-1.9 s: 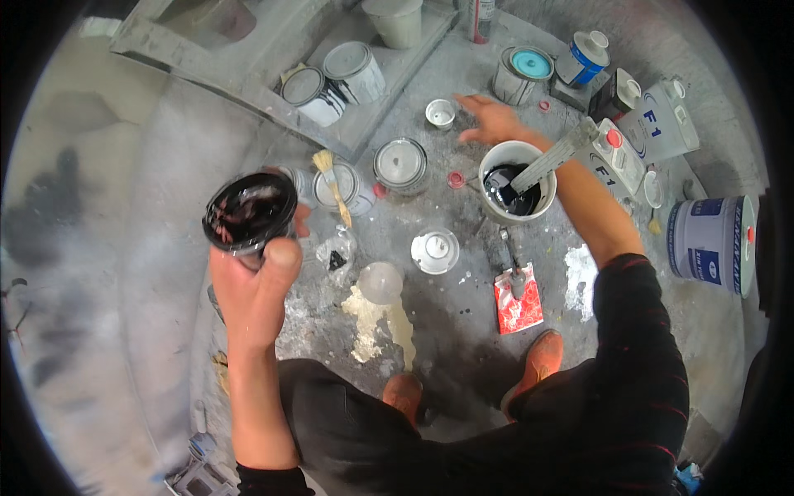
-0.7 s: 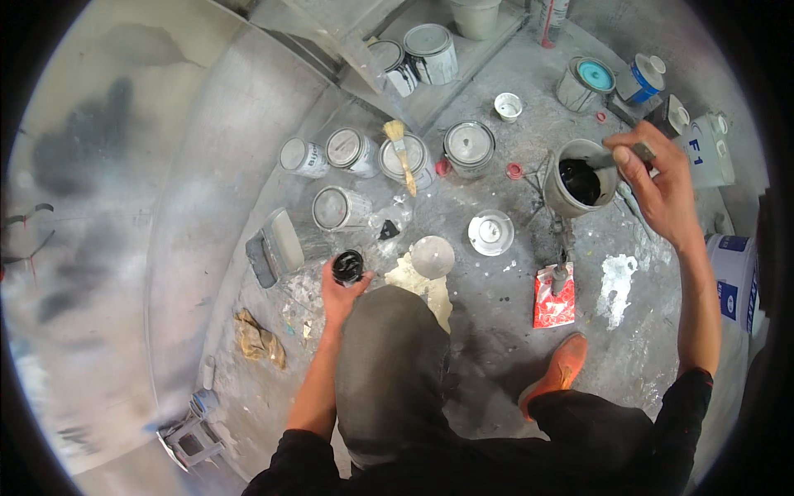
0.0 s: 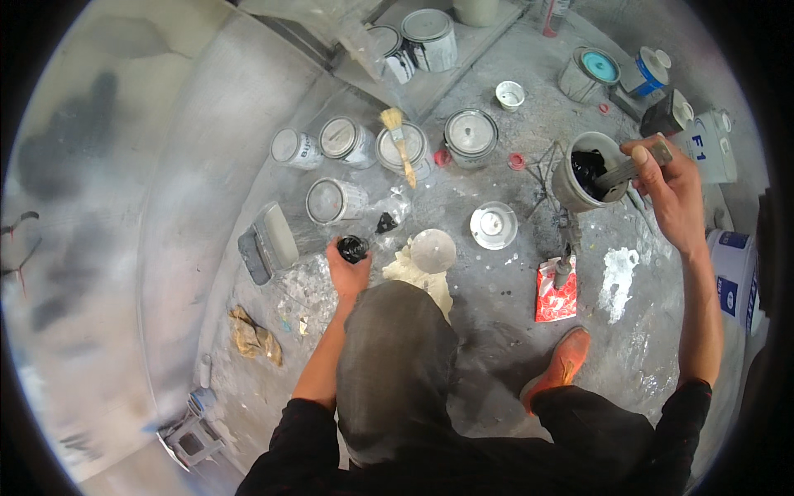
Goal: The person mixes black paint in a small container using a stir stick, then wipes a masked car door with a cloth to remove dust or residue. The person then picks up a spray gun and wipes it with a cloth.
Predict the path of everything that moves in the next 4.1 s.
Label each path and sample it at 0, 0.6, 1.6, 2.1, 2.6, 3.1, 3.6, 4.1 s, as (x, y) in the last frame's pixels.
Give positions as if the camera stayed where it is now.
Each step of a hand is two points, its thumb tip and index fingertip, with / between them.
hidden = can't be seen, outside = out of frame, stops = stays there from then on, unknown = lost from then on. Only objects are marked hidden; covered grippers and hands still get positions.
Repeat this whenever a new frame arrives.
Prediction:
small clear cup coated with black paint: (352, 249) (407, 206) (404, 230) (462, 210) (437, 202) (553, 91) (547, 93) (526, 74)
flat metal stir stick: (627, 170) (632, 166) (657, 160) (641, 147) (652, 154) (650, 153) (659, 152) (649, 157)
left hand: (368, 251)/(338, 236) (422, 220)/(396, 187) (413, 240)/(408, 209) (456, 229)/(460, 199) (443, 224)/(429, 189) (562, 95)/(548, 90) (561, 95)/(544, 93) (548, 90)/(525, 74)
right hand: (639, 148)/(628, 148) (629, 161)/(623, 152) (623, 153)/(617, 148) (626, 132)/(619, 137) (625, 151)/(621, 147) (621, 139)/(614, 143) (628, 140)/(620, 141) (623, 149)/(621, 147)

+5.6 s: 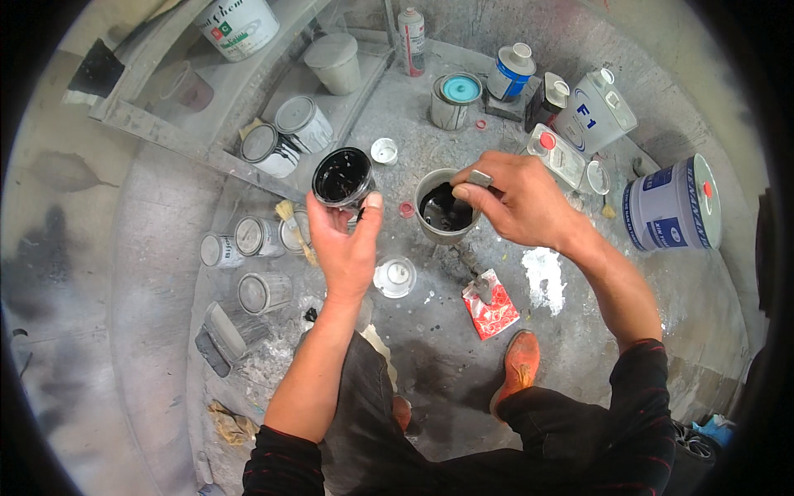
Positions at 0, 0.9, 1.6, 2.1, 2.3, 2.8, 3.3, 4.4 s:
small clear cup coated with black paint: (344, 180) (349, 183) (365, 191) (367, 195) (372, 198) (373, 190) (362, 189) (350, 188)
flat metal stir stick: (466, 187) (457, 177) (476, 170) (476, 187) (481, 187) (475, 186) (469, 190) (469, 185)
left hand: (376, 198)/(345, 178) (385, 203)/(346, 175) (388, 211)/(346, 171) (389, 215)/(346, 172) (396, 219)/(350, 168) (405, 210)/(355, 166) (389, 209)/(343, 169) (379, 207)/(340, 176)
right hand: (466, 194)/(463, 182) (456, 182)/(448, 169) (475, 167)/(465, 164) (475, 168)/(468, 169) (494, 159)/(481, 164) (475, 191)/(464, 177) (469, 168)/(463, 167) (471, 177)/(466, 167)

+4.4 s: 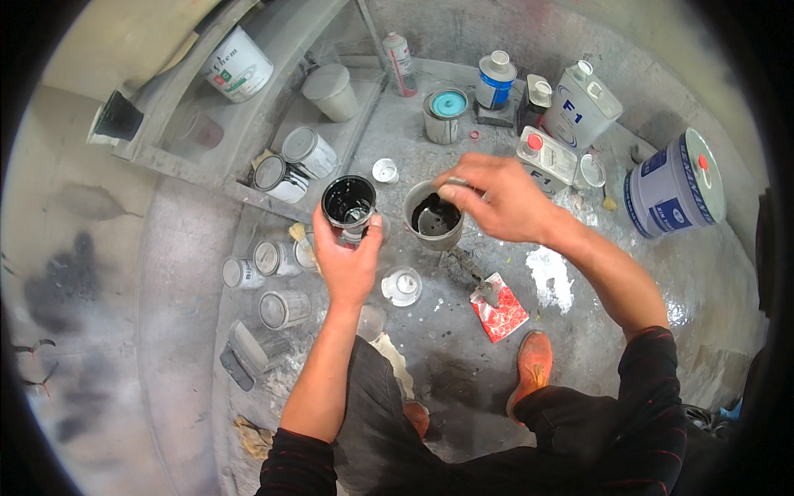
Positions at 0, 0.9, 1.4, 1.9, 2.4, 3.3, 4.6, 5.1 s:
small clear cup coated with black paint: (349, 205) (514, 286) (520, 280) (541, 273) (626, 225) (591, 266) (576, 246) (584, 250)
flat metal stir stick: (448, 191) (467, 183) stops
large blue and white metal drum: (674, 186) (674, 186) (674, 186) (674, 186) (684, 192) (647, 229) (678, 181) (677, 186)
left hand: (376, 220)/(340, 196) (528, 310)/(505, 244) (538, 302)/(522, 264) (557, 296)/(545, 258) (635, 248)/(628, 216) (592, 283)/(593, 260) (583, 269)/(580, 231) (592, 273)/(589, 234)
right hand: (448, 183)/(446, 175) (688, 131)/(699, 142) (694, 157)/(694, 153) (699, 167)/(698, 168) (696, 179)/(693, 191) (642, 245)/(639, 264) (695, 160)/(697, 180) (712, 175)/(709, 194)

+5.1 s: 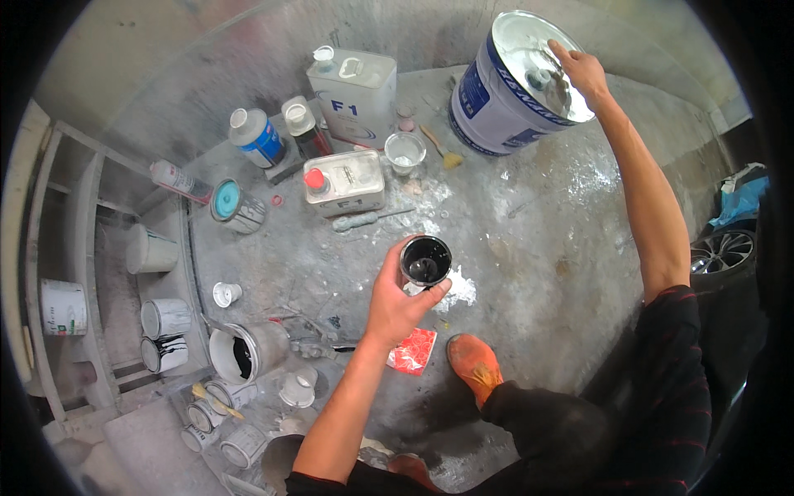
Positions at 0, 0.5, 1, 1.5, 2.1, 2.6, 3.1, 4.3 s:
small clear cup coated with black paint: (424, 263) (431, 271) (431, 274) (374, 365) (213, 417) (216, 378) (228, 376) (224, 383)
flat metal stir stick: (221, 327) (221, 327) (221, 327) (224, 325) (227, 322) (224, 304) (172, 391) (151, 380)
left hand: (448, 284)/(423, 238) (453, 291)/(425, 244) (455, 301)/(424, 246) (412, 385)/(363, 330) (247, 415)/(189, 389) (241, 383)/(197, 361) (255, 386)/(204, 355) (254, 390)/(204, 360)
right hand: (549, 45)/(560, 67) (537, 39)/(543, 50) (508, 37)/(507, 36) (504, 22)/(525, 26) (233, 329)/(224, 296) (218, 233)/(231, 246) (189, 372)/(187, 364) (158, 366)/(169, 355)

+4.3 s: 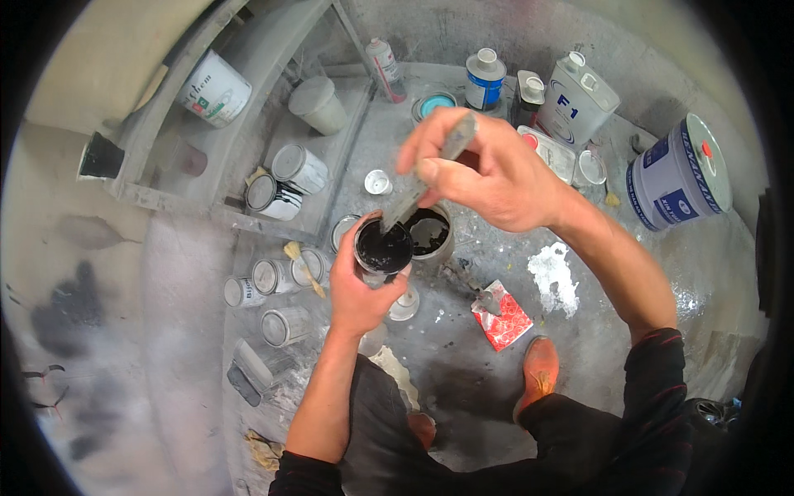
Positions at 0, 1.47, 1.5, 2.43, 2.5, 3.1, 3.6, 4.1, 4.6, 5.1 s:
small clear cup coated with black paint: (382, 247) (394, 240) (392, 241) (393, 242) (392, 240) (401, 230) (414, 229) (412, 226) (413, 226) (396, 220)
flat metal stir stick: (422, 177) (474, 185) (474, 176) (450, 180) (456, 188) (492, 202) (491, 187) (478, 196) (504, 183) (501, 200)
left hand: (411, 269)/(375, 214) (413, 258)/(386, 209) (413, 258)/(384, 209) (403, 263)/(387, 204) (401, 261)/(386, 202) (401, 257)/(397, 197) (399, 259)/(402, 199) (395, 257)/(396, 208) (395, 256)/(400, 211) (376, 252)/(380, 198)
right hand: (425, 173)/(426, 175) (484, 149)/(486, 163) (475, 149)/(478, 162) (451, 178)/(446, 179) (457, 179)/(449, 180) (512, 212)/(501, 205) (498, 179)/(491, 176) (486, 187)/(477, 188) (501, 174)/(495, 174) (500, 205)/(494, 205)

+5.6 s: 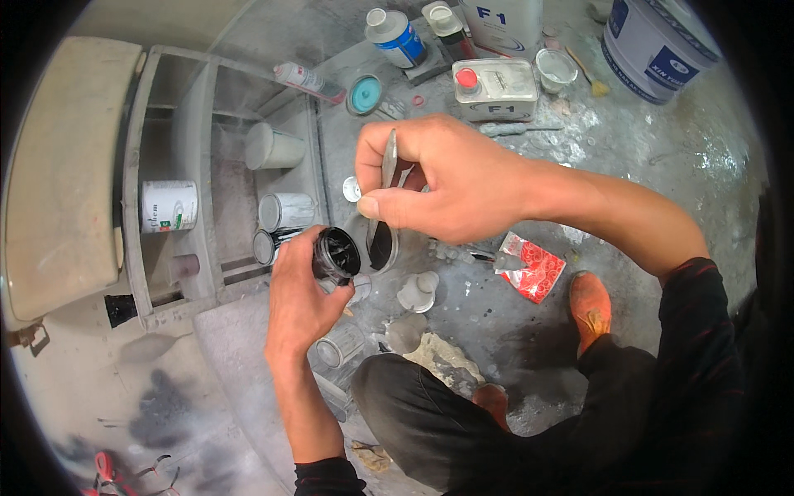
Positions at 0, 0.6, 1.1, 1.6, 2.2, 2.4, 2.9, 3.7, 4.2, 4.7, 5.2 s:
small clear cup coated with black paint: (335, 255) (338, 261) (335, 302) (348, 351) (366, 315) stops
flat metal stir stick: (383, 184) (388, 202) (358, 240) (375, 222) (372, 231) (372, 227) (365, 222) (388, 202) (400, 207) (388, 205) (375, 203)
left hand: (344, 284)/(325, 231) (347, 286)/(329, 236) (361, 311)/(323, 275) (371, 350)/(343, 339) (384, 315)/(361, 312) (388, 315)/(359, 309) (385, 406)/(394, 397) (422, 394)/(394, 360) (415, 392)/(403, 363) (413, 411)/(406, 384) (411, 379)/(383, 352)
right hand: (377, 208)/(381, 195) (390, 215)/(386, 206) (355, 252)/(366, 230) (360, 226)/(372, 218) (362, 239)/(367, 227) (362, 235)/(363, 223) (359, 233)/(361, 222) (373, 186)/(388, 188) (382, 200)/(395, 190) (375, 198)/(385, 190) (363, 203)/(379, 197)

